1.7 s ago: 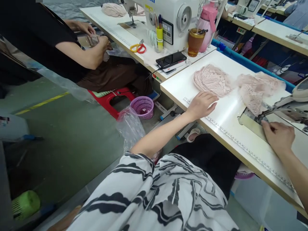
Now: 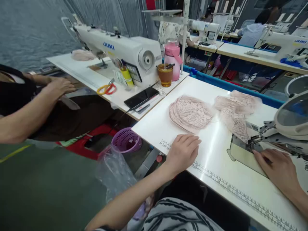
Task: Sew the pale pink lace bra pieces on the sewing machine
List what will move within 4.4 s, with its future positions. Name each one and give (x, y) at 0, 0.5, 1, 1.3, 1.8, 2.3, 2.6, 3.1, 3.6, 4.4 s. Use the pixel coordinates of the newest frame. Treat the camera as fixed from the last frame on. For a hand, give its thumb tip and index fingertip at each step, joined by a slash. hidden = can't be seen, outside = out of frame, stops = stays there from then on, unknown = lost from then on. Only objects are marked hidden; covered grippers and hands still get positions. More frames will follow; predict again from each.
pale pink lace bra piece: (192, 113) (192, 113) (197, 114) (244, 160) (244, 168) (245, 162) (244, 157) (236, 152) (237, 152) (243, 140)
left hand: (197, 146)/(202, 143) (212, 127)/(214, 118) (213, 123)/(210, 124) (254, 180)/(251, 183) (249, 162)/(251, 155) (256, 161)/(256, 154) (254, 157)/(254, 147) (254, 155)/(253, 146) (253, 155)/(254, 146) (250, 153)/(249, 152)
right hand: (254, 154)/(264, 164) (259, 157)/(265, 166) (261, 154)/(262, 160) (262, 153)/(260, 156) (278, 162)/(262, 163) (274, 158)/(260, 155) (270, 153)/(258, 154) (265, 154)/(254, 150) (270, 154)/(260, 151) (265, 161)/(258, 161)

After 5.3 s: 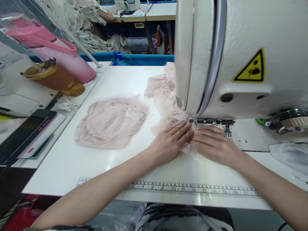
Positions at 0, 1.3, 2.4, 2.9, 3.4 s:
left hand: (185, 142)/(194, 132) (181, 139)/(190, 126) (184, 138)/(191, 126) (181, 138)/(189, 131) (180, 138)/(187, 128)
right hand: (198, 142)/(193, 144) (195, 139)/(190, 141) (203, 131)/(195, 131) (198, 135)/(191, 136) (195, 137)/(190, 137)

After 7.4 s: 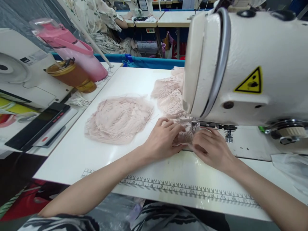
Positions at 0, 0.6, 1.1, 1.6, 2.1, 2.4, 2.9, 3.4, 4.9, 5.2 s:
pale pink lace bra piece: (181, 131) (173, 134) (178, 131) (180, 131) (181, 131) (181, 130) (180, 129) (177, 127) (176, 124) (175, 124)
left hand: (185, 143)/(184, 134) (186, 145)/(185, 142) (183, 149)/(194, 132) (183, 149)/(194, 133) (183, 146)/(194, 132) (184, 146)/(194, 131) (185, 145)/(196, 132) (187, 143)/(195, 136) (187, 140)/(192, 130) (189, 140)/(194, 130)
right hand: (194, 143)/(196, 148) (190, 152)/(188, 153) (193, 149)/(189, 151) (191, 150)/(188, 152) (193, 148)/(189, 150) (197, 146)/(191, 149) (201, 139)/(198, 141) (200, 142)/(194, 143) (200, 133)/(197, 133) (203, 130)/(197, 131)

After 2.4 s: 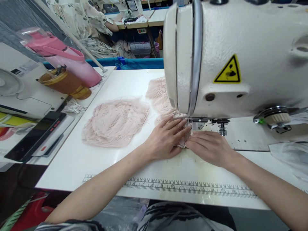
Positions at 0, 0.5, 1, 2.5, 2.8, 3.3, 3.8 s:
pale pink lace bra piece: (175, 128) (174, 127) (171, 125) (170, 123) (170, 123) (169, 123) (171, 121)
left hand: (181, 144)/(190, 128) (182, 143)/(192, 129) (184, 140)/(191, 133) (184, 138)/(188, 127) stops
right hand: (194, 142)/(189, 146) (197, 136)/(194, 138) (196, 138)/(191, 140) (196, 130)/(193, 130) (199, 127)/(193, 128) (194, 135)/(191, 130) (193, 138)/(190, 132)

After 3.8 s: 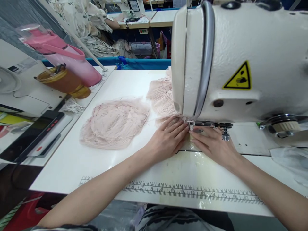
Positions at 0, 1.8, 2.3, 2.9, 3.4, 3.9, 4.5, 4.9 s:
pale pink lace bra piece: (115, 123) (112, 124) (115, 125) (151, 178) (189, 168) (181, 155) (178, 153) (178, 153)
left hand: (186, 140)/(190, 129) (131, 128)/(132, 132) (80, 103)/(94, 114) (152, 127)/(146, 130) (201, 157)/(203, 139) (191, 149)/(195, 132) stops

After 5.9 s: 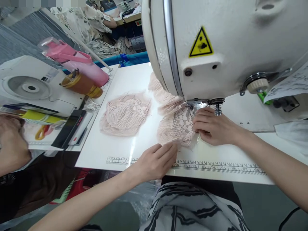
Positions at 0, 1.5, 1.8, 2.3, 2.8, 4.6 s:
pale pink lace bra piece: (177, 128) (176, 124) (175, 123) (177, 122) (176, 120) (177, 120)
left hand: (174, 156)/(179, 154) (184, 132)/(190, 122) (185, 134)/(190, 119) (190, 135)/(192, 119) (187, 129)/(192, 119) (185, 126)/(189, 114)
right hand: (201, 129)/(198, 132) (198, 128)/(190, 130) (197, 130)/(189, 132) (197, 125)/(192, 126) (195, 124)/(191, 125) (197, 119)/(189, 115)

